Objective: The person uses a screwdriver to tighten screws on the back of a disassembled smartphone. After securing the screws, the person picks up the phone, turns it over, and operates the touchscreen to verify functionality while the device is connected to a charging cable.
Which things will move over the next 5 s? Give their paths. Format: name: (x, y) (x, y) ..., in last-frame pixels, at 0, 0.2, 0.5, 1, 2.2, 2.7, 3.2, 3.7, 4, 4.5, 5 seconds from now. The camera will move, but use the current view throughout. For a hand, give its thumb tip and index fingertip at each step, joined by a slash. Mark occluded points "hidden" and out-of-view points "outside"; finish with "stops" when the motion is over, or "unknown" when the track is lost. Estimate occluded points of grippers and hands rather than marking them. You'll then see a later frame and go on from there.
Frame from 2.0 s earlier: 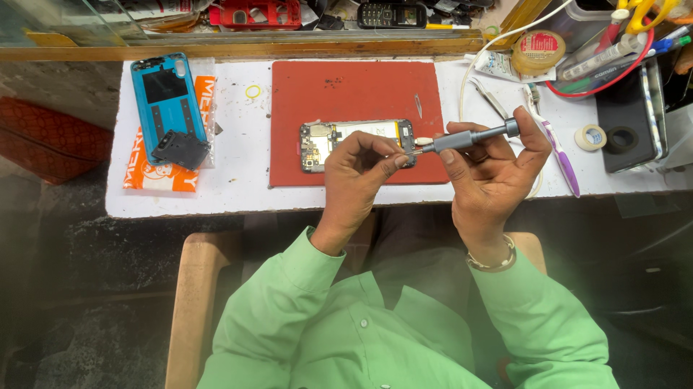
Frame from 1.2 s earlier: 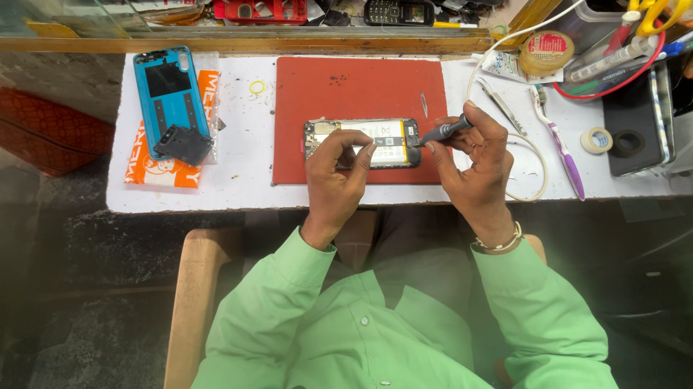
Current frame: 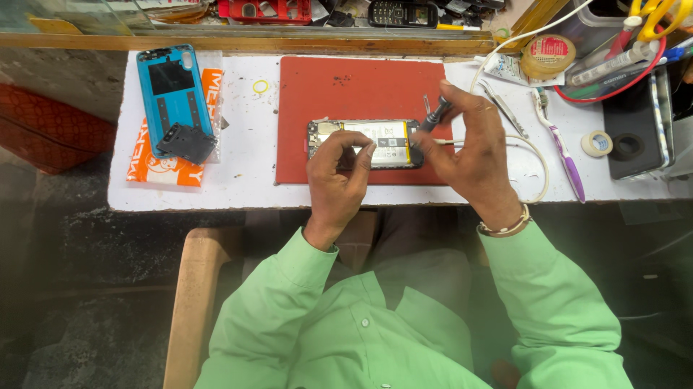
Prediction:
grey precision screwdriver: (435, 116) (432, 117) (425, 119) (448, 121) (484, 133) (477, 143) (475, 140) (454, 102) (443, 100) (433, 97) (432, 93)
left hand: (373, 147)/(367, 144) (369, 143)/(363, 140) (325, 86)/(318, 80) (337, 80)/(324, 81) (412, 154)/(394, 149) (404, 149)/(389, 148) (403, 150)/(390, 144) (320, 128)/(308, 123) stops
right hand: (417, 133)/(440, 80) (415, 137)/(436, 84) (413, 138)/(428, 91) (430, 134)/(467, 93) (466, 143)/(532, 112) (457, 152)/(530, 129) (455, 150)/(526, 124) (437, 115)/(484, 75) (428, 114)/(462, 68) (424, 116)/(451, 65) (416, 116)/(433, 65)

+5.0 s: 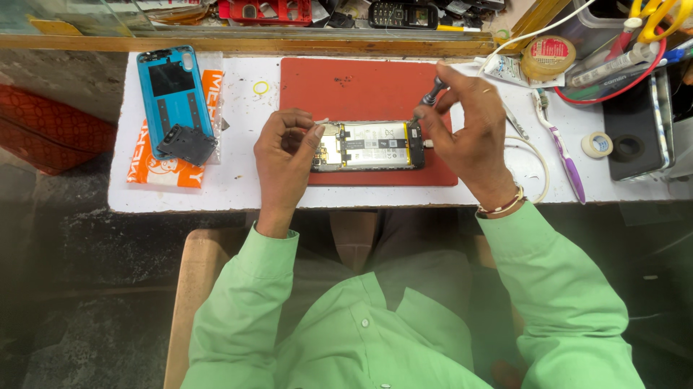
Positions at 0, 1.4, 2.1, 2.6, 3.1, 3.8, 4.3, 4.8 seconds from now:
grey precision screwdriver: (432, 94) (458, 106) (501, 127) (488, 147) (483, 147) (478, 149) (477, 152) (482, 153)
left hand: (321, 128)/(311, 125) (345, 80)/(333, 82) (324, 85)/(314, 80) (404, 163)/(392, 155) (410, 165)/(397, 158) (407, 164)/(392, 157) (405, 157)/(388, 151) (408, 153)/(392, 148)
right hand: (417, 117)/(433, 67) (439, 117)/(489, 79) (475, 137)/(546, 108) (464, 158)/(536, 125) (458, 160)/(529, 128) (457, 163)/(525, 133) (460, 160)/(523, 142) (464, 160)/(531, 145)

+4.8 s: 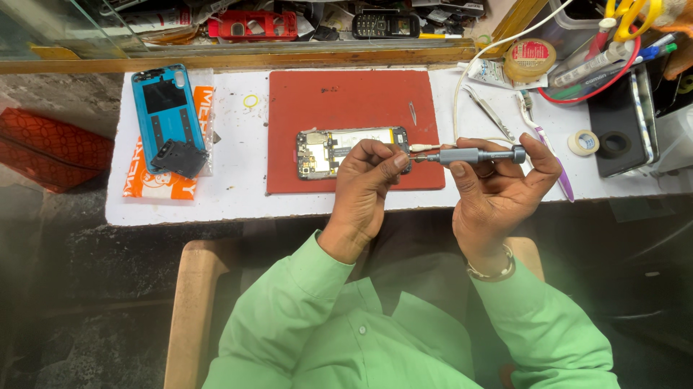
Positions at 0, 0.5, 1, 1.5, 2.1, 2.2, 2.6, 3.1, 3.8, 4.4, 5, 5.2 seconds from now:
grey precision screwdriver: (472, 156) (475, 153) (482, 139) (455, 145) (443, 148) (449, 146) (472, 137) (468, 136) (464, 137) (453, 141) (433, 127) (427, 116)
left hand: (400, 159)/(384, 154) (406, 151)/(391, 150) (351, 169)/(331, 135) (320, 186)/(308, 130) stops
right hand: (454, 164)/(519, 146) (458, 160)/(521, 146) (468, 148)/(531, 127) (443, 161)/(490, 134) (433, 162)/(473, 140) (439, 159)/(481, 137) (459, 147)/(513, 133) (454, 147)/(506, 130) (450, 147)/(498, 128) (442, 152)/(484, 135) (426, 140)/(461, 108) (425, 131)/(444, 89)

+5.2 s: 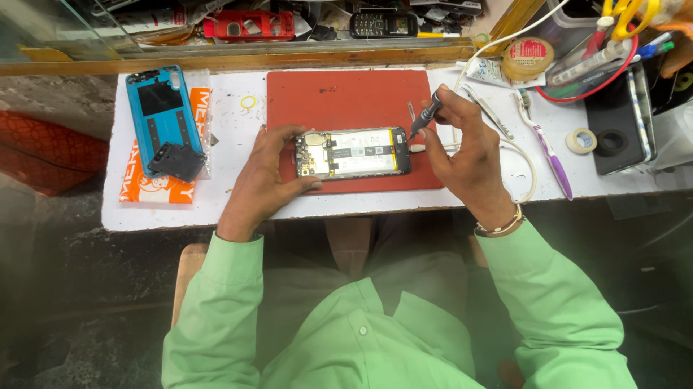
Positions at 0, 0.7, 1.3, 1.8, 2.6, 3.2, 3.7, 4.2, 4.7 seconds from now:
grey precision screwdriver: (426, 116) (417, 113) (415, 108) (419, 111) (422, 111) (469, 95) (463, 110) stops
disassembled smartphone: (353, 153) (354, 153) (354, 153) (354, 152) (354, 148) (352, 148) (352, 147) (355, 158) (354, 134)
left hand: (317, 186)/(301, 130) (319, 185)/(303, 130) (320, 184)/(304, 130) (319, 184)/(303, 129) (321, 180)/(303, 124) (319, 182)/(302, 122) (320, 179)/(303, 124) (318, 185)/(308, 132) (308, 142)/(311, 124)
right hand: (423, 130)/(442, 88) (415, 130)/(435, 92) (414, 130)/(433, 85) (410, 124)/(431, 84) (408, 120)/(435, 83) (463, 106)/(475, 56) (436, 121)/(445, 93) (385, 192)/(373, 147) (390, 146)/(384, 130)

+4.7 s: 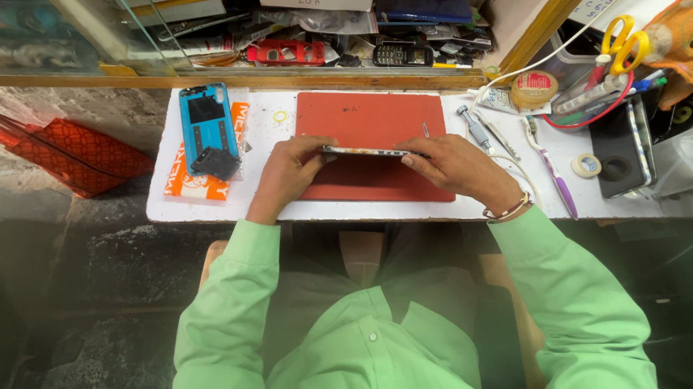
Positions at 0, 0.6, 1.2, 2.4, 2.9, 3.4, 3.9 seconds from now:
disassembled smartphone: (371, 152) (380, 125) (380, 110) (372, 153) (373, 153) stops
white charging cable: (516, 164) (527, 192) (492, 193) (525, 167) stops
left hand: (328, 158)/(333, 142) (322, 99)/(336, 81) (378, 112)/(388, 101) (365, 160)/(363, 148) (368, 160)/(366, 149) stops
right hand: (405, 165)/(399, 150) (413, 148)/(405, 142) (396, 147)/(394, 137) (390, 151)/(385, 146) (392, 152)/(391, 145) (395, 148)/(390, 142) (403, 153)/(398, 144)

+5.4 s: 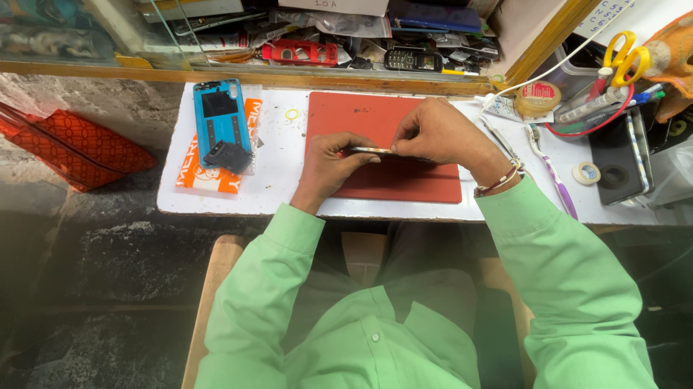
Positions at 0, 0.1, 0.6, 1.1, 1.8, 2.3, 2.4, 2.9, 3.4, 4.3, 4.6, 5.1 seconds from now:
disassembled smartphone: (381, 151) (381, 151) (384, 150) (403, 105) (431, 100) (432, 101) (430, 100) (434, 106) (433, 104) (415, 111) (420, 114) (424, 115)
white charging cable: (528, 174) (528, 174) (528, 174) (447, 186) (446, 193) (449, 193) (449, 193) (460, 193) (461, 192) (458, 200) stops
left hand: (375, 158)/(374, 148) (375, 158)/(374, 148) (377, 154)/(373, 142) (348, 93)/(390, 84) (392, 73)/(453, 79) (391, 75)/(455, 85) (390, 75)/(454, 86) (396, 75)/(451, 85) (394, 76)/(456, 89) (407, 100)/(440, 105) (414, 104)/(443, 100) (422, 103)/(449, 100)
right hand: (400, 148)/(401, 144) (401, 148)/(401, 144) (409, 161)/(402, 146) (424, 119)/(416, 106) (440, 120)/(433, 115) (435, 134)/(434, 134) (440, 135)/(450, 135) (452, 124)/(488, 66) (478, 110)/(494, 86) (447, 90)/(440, 85) (452, 86)/(448, 87) (462, 84)/(456, 90)

